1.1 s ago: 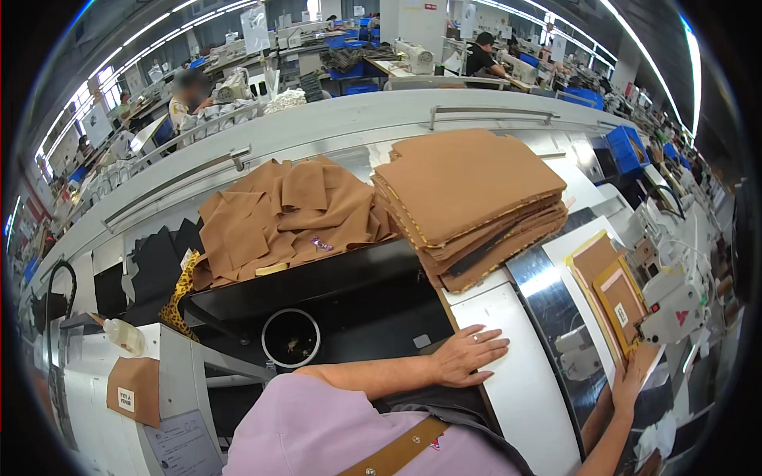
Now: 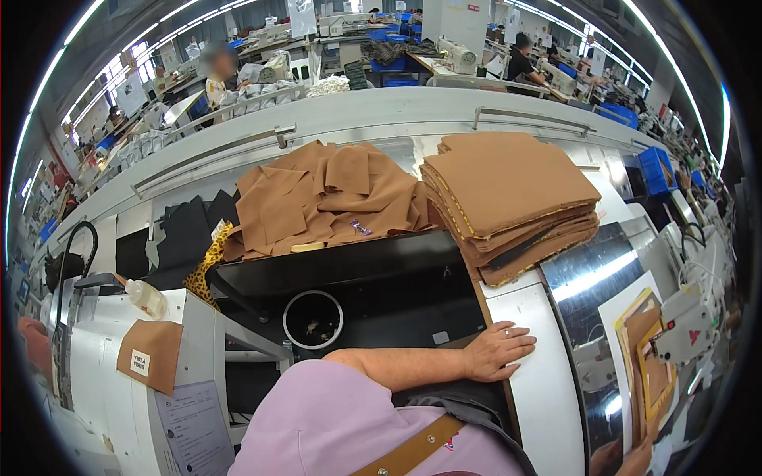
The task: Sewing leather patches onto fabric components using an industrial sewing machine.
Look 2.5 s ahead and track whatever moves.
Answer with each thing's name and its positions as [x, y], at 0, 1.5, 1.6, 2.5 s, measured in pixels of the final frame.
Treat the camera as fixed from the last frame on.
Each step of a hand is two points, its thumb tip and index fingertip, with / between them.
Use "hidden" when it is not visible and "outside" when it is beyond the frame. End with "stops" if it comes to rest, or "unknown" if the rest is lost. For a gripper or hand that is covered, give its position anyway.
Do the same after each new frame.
brown fabric panel with white label patch: [646, 363] [607, 439] [609, 440] hidden
left hand: [514, 366]/[532, 345] [641, 383]/[641, 370] [642, 385]/[641, 372] outside

